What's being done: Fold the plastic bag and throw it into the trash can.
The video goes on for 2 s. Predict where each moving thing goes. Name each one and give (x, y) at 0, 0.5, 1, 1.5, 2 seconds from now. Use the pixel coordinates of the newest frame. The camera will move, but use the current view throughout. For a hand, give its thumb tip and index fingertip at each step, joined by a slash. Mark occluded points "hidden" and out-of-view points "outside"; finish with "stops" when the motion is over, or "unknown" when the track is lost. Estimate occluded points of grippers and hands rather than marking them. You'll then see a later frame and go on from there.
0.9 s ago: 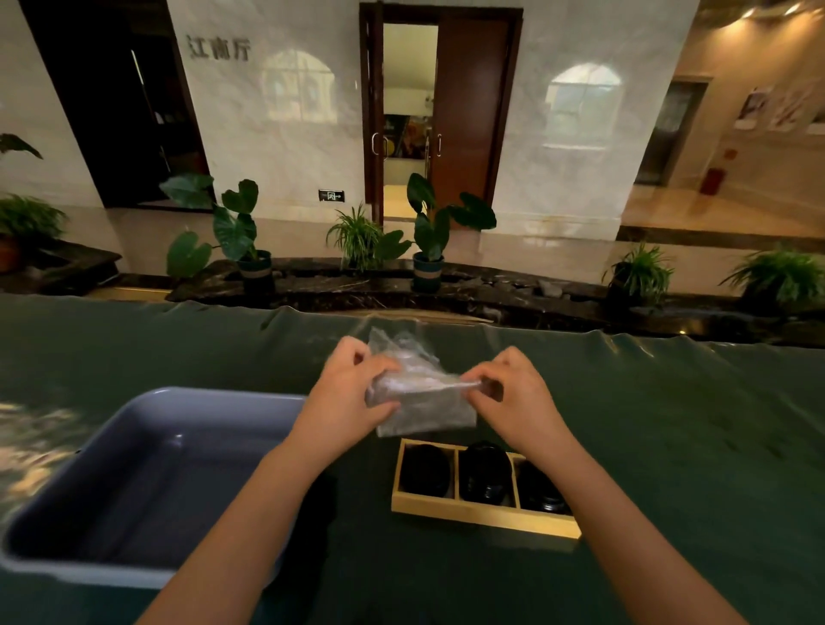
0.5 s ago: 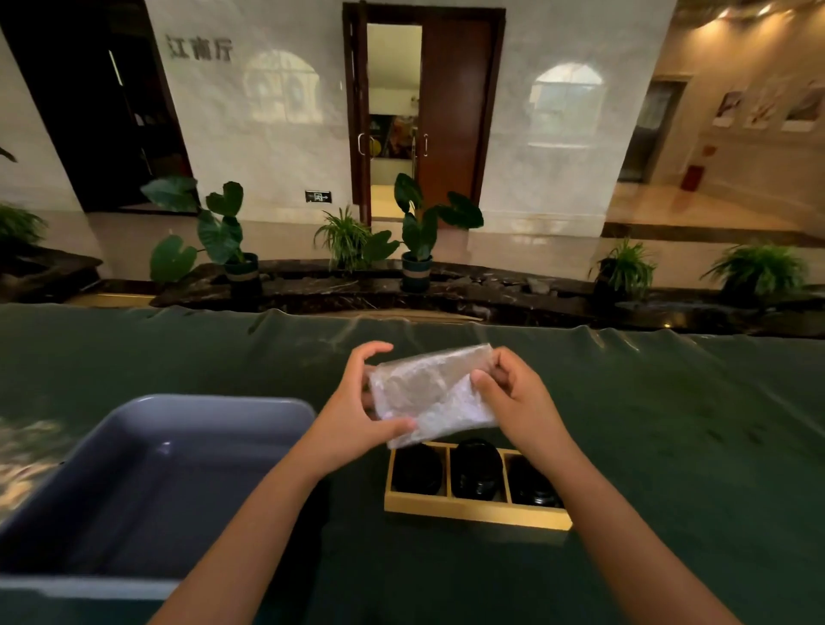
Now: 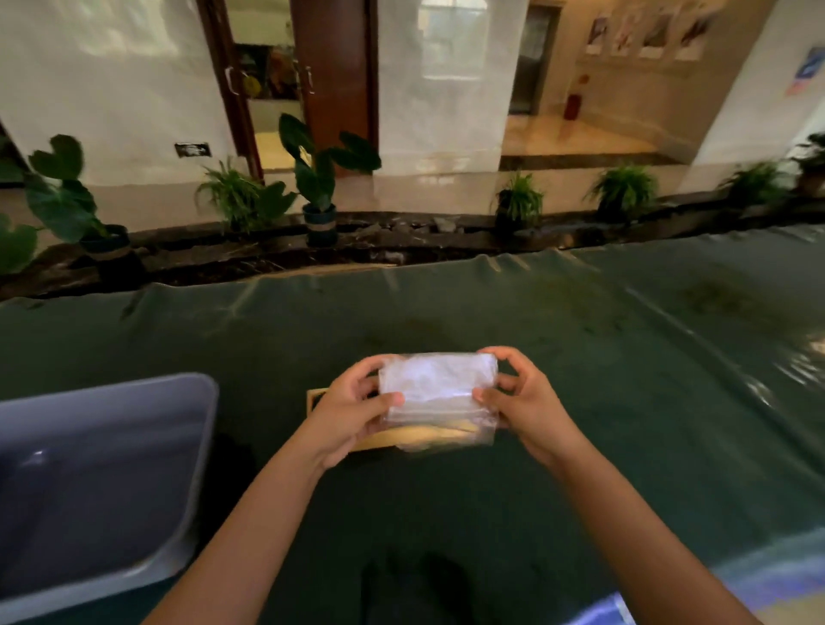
clear plastic bag: (438, 396) outside outside outside outside
left hand: (405, 397)/(405, 358) (766, 596)/(787, 552) (824, 538)/(800, 497) (798, 568)/(780, 517) (796, 565)/(786, 514)
right hand: (472, 395)/(473, 362) outside outside outside outside

